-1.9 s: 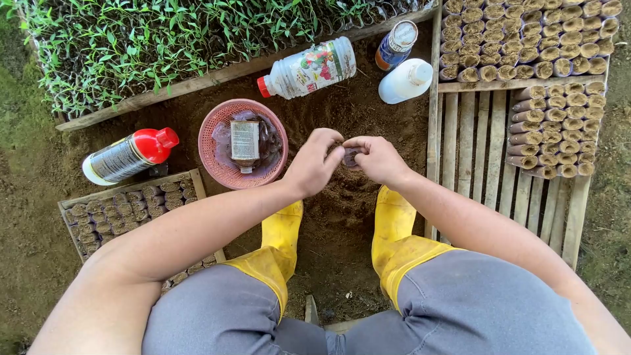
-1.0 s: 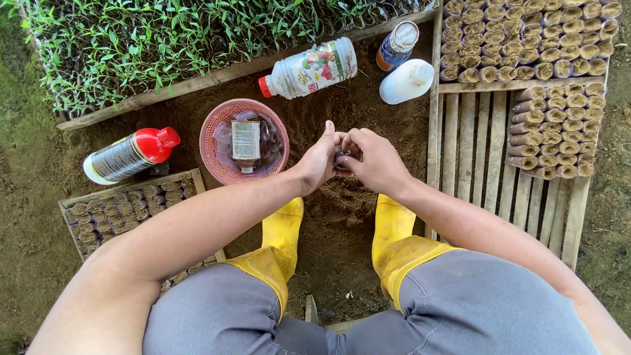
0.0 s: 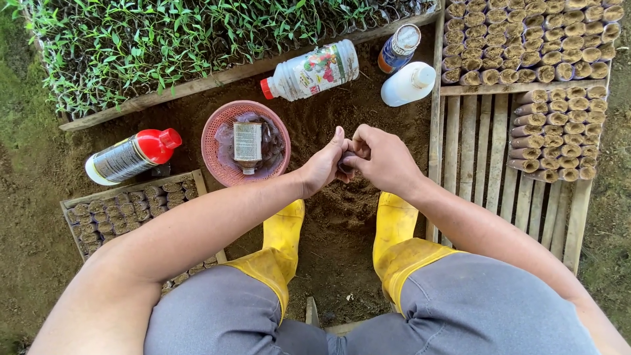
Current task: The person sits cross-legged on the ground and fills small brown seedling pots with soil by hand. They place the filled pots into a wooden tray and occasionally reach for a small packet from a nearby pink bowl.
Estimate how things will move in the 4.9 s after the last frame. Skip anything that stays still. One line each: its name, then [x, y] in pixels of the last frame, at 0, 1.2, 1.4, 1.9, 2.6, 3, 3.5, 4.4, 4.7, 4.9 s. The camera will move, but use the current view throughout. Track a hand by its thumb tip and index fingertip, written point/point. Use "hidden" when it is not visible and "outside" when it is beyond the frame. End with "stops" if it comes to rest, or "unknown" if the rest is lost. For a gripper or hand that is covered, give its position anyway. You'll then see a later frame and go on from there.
small purple-brown seedling pot: [346, 162] [340, 163] [342, 161] [332, 150] [339, 161] [346, 159] [348, 155] [352, 165] [353, 182] [343, 195]
left hand: [339, 128]/[361, 156] [349, 144]/[352, 145] [341, 169]/[354, 149] [328, 122]/[344, 137] [329, 120]/[354, 144] [336, 125]/[363, 151] [334, 124]/[363, 145] [330, 125]/[363, 147] [332, 135]/[366, 166] [325, 137]/[360, 172]
right hand: [348, 161]/[358, 153] [344, 189]/[341, 172] [360, 197]/[351, 187] [358, 159]/[350, 152] [347, 154]/[334, 154] [346, 158]/[352, 143] [346, 155]/[355, 141] [344, 180]/[353, 170] [351, 198]/[362, 189] [358, 209]/[358, 208]

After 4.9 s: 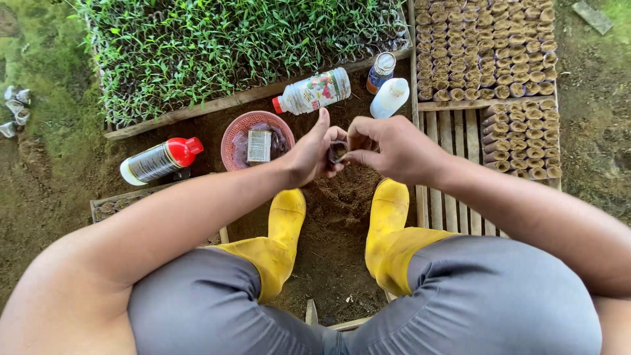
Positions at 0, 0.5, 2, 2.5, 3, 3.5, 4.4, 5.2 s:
small purple-brown seedling pot: [337, 153] [338, 173] [320, 188] [312, 154] [336, 184] [330, 198] [337, 194] [329, 184]
left hand: [323, 109]/[351, 144] [300, 132]/[350, 158] [282, 170]/[326, 168] [289, 133]/[324, 145] [299, 159]/[342, 165] [292, 175]/[338, 178] [295, 169]/[346, 165] [300, 166]/[341, 166]
right hand: [348, 156]/[348, 156] [352, 168]/[351, 171] [324, 184]/[328, 199] [313, 136]/[315, 151] [350, 175]/[344, 178] [343, 189]/[334, 191] [342, 181]/[333, 184] [358, 154]/[356, 158]

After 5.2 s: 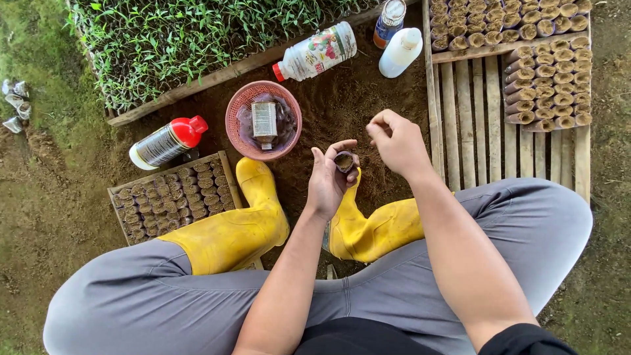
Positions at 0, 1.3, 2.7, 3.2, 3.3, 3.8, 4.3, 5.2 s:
small purple-brown seedling pot: [344, 162] [354, 162] [364, 164] [360, 160] [358, 158] [359, 157] [352, 152] [350, 150]
left hand: [312, 146]/[354, 141] [319, 146]/[361, 143] [378, 170]/[365, 138] [374, 168]/[361, 142] [374, 164]/[367, 145] [376, 163]/[370, 146] [370, 158]/[358, 138] [356, 161]/[349, 138]
right hand: [372, 126]/[370, 130] [374, 156]/[369, 150] [362, 165]/[358, 138] [363, 160]/[361, 133] [364, 155]/[365, 133] [374, 129]/[373, 122] [368, 167]/[369, 159] [362, 137]/[351, 137]

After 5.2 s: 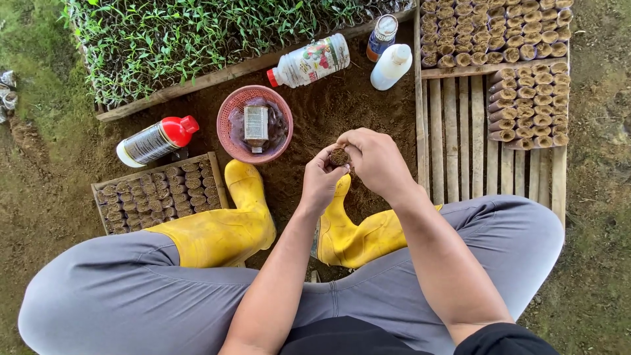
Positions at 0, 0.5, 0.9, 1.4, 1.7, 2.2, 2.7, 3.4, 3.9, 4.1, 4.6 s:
small purple-brown seedling pot: [338, 158] [340, 162] [339, 158] [335, 159] [337, 160] [355, 168] stops
left hand: [344, 169]/[338, 147] [354, 173]/[348, 148] [340, 158]/[345, 143] [339, 169]/[341, 145] [344, 169]/[342, 145] [364, 174]/[365, 154] [367, 176]/[366, 156] [368, 172]/[364, 157] [367, 172]/[360, 155] stops
right hand: [350, 146]/[339, 145] [338, 145]/[343, 138] [353, 171]/[349, 154] [354, 148]/[351, 143] [352, 151]/[343, 145] [357, 154]/[363, 141] [354, 170]/[362, 142] [355, 161]/[355, 145] [354, 162]/[355, 144] [353, 161]/[356, 140] [350, 168]/[354, 142]

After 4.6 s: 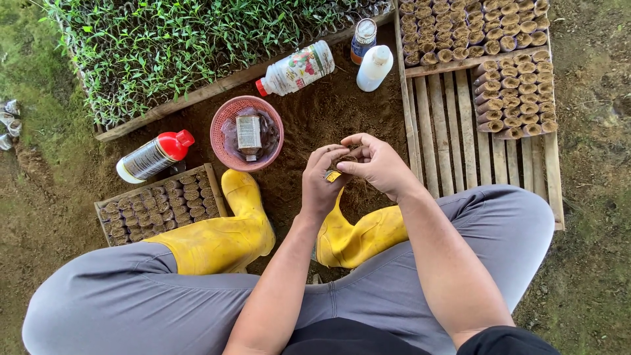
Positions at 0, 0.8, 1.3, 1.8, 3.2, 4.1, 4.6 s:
small purple-brown seedling pot: [344, 163] [345, 161] [365, 153] [404, 132] [497, 135] stops
left hand: [353, 167]/[346, 152] [353, 164]/[347, 150] [369, 151]/[367, 140] [414, 132]/[408, 120] [458, 138]/[459, 128] [446, 140]/[451, 134] [441, 143]/[446, 137]
right hand: [338, 167]/[341, 142] [339, 165]/[342, 141] [358, 152]/[363, 128] [405, 131]/[416, 130] [494, 140]/[496, 142] [491, 135]/[492, 138] [494, 133]/[493, 139]

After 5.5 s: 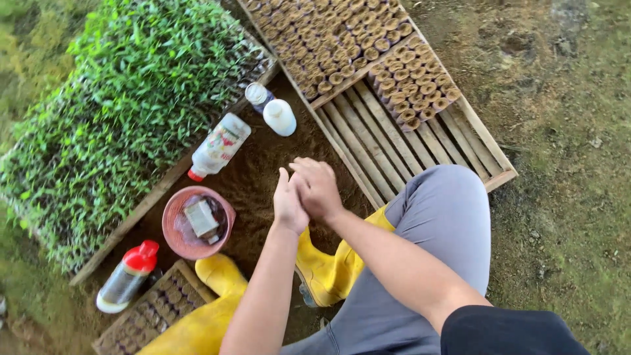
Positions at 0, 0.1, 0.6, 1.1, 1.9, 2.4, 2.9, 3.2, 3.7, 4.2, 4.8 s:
left hand: [281, 168]/[304, 159] [281, 173]/[293, 166] [219, 223]/[216, 220] [210, 217]/[208, 212] [208, 219]/[183, 219] [216, 208]/[217, 206] [230, 201]/[227, 195] [237, 212]/[227, 197] [228, 214]/[229, 211] [221, 213]/[224, 211] [207, 207]/[210, 210]
right hand: [297, 177]/[290, 164] [300, 171]/[300, 169] [249, 228]/[243, 223] [226, 238]/[216, 227] [226, 228]/[223, 223] [235, 224]/[233, 219] [235, 223]/[231, 219] stops

